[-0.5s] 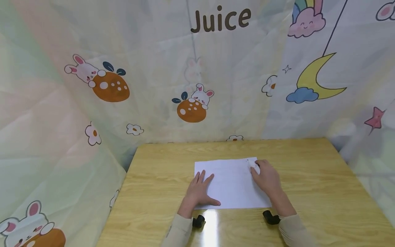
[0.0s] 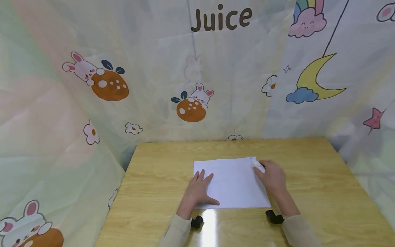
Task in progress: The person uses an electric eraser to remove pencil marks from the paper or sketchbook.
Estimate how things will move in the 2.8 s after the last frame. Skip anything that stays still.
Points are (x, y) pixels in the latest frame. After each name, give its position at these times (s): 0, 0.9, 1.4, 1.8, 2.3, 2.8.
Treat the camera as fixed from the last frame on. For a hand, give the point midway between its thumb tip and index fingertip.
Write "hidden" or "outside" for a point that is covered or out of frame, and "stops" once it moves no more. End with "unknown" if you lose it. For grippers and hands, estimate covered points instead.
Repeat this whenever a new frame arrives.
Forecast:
white electric eraser: (259, 165) (267, 163) (285, 162) (292, 164) (302, 165) (308, 167)
right hand: (259, 166) (268, 164) (285, 163) (293, 166) (303, 167) (310, 169)

